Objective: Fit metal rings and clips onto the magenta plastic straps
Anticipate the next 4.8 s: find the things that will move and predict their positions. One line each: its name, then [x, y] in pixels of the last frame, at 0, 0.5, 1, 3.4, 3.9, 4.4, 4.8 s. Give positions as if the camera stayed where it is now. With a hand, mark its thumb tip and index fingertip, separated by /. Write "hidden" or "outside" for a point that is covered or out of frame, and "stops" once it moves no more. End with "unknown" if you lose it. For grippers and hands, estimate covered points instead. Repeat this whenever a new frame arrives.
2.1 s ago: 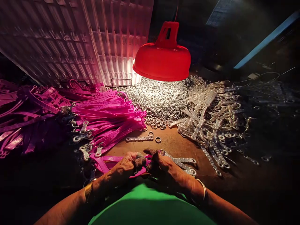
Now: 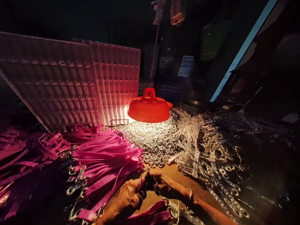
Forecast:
magenta plastic strap: [107, 199] [114, 187] [105, 195] [110, 195] [111, 200] outside outside
clear studded link strip: hidden [138, 177] [137, 169] [144, 168] [146, 185] [150, 208] outside
left hand: [146, 192]/[143, 196] [139, 173]/[139, 179] [142, 168]/[141, 169] [140, 171]/[140, 176] [147, 179]/[144, 183] [150, 211]/[140, 224] outside
right hand: [147, 180]/[146, 183] [154, 134]/[152, 132] [151, 144]/[148, 143] [145, 170]/[145, 173] unknown

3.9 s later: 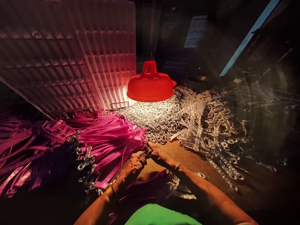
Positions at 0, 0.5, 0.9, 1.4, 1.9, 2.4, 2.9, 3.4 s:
magenta plastic strap: [116, 173] [107, 195] [109, 195] [108, 199] [132, 180] stops
clear studded link strip: [149, 159] [153, 176] [157, 193] [170, 189] [181, 186] stops
left hand: [149, 155]/[147, 158] [152, 180]/[143, 190] [153, 191]/[148, 207] [155, 192]/[150, 205] [140, 152]/[142, 151] unknown

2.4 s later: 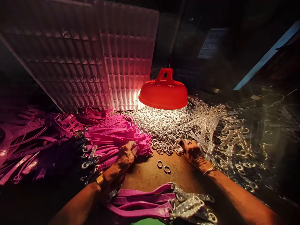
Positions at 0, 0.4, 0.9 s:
magenta plastic strap: hidden [121, 170] [116, 174]
right hand: [184, 147]/[179, 145] [188, 155]/[180, 147] [186, 141]/[182, 135]

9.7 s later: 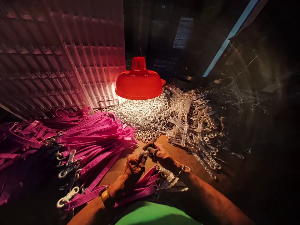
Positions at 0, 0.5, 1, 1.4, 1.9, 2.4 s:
left hand: [147, 157]/[147, 160] [149, 153]/[150, 151] [147, 155]/[149, 157] [144, 155]/[146, 156] [148, 158]/[147, 163] [146, 150]/[147, 153]

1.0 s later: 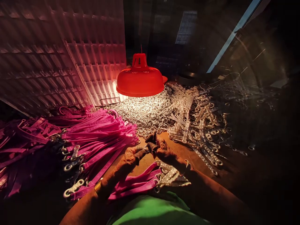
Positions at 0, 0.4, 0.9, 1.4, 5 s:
left hand: [148, 150]/[150, 152] [145, 150]/[147, 152] [148, 153]/[148, 159] [147, 145]/[148, 149] [124, 149]/[127, 143]
right hand: [147, 144]/[146, 142] [146, 145]/[147, 143] [148, 156]/[148, 149] [155, 134]/[152, 131] [131, 151]/[127, 147]

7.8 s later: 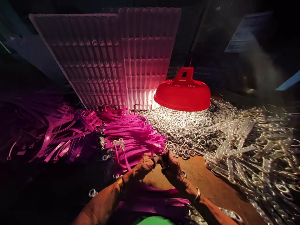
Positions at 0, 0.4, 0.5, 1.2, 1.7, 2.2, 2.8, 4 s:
magenta plastic strap: [126, 166] [127, 166] [125, 166] [132, 162] [132, 165] [125, 168] [131, 193] hidden
clear studded link strip: [163, 161] [164, 157] [174, 156] [176, 180] [177, 180] hidden hidden hidden
left hand: [158, 163]/[155, 166] [157, 152]/[159, 159] [152, 151]/[156, 155] [158, 153]/[159, 155] [162, 157]/[156, 162] [169, 179]/[161, 185] [176, 207]/[166, 219] [143, 172]/[145, 166]
right hand: [161, 161]/[161, 162] [175, 140]/[174, 142] [179, 135]/[178, 137] unknown

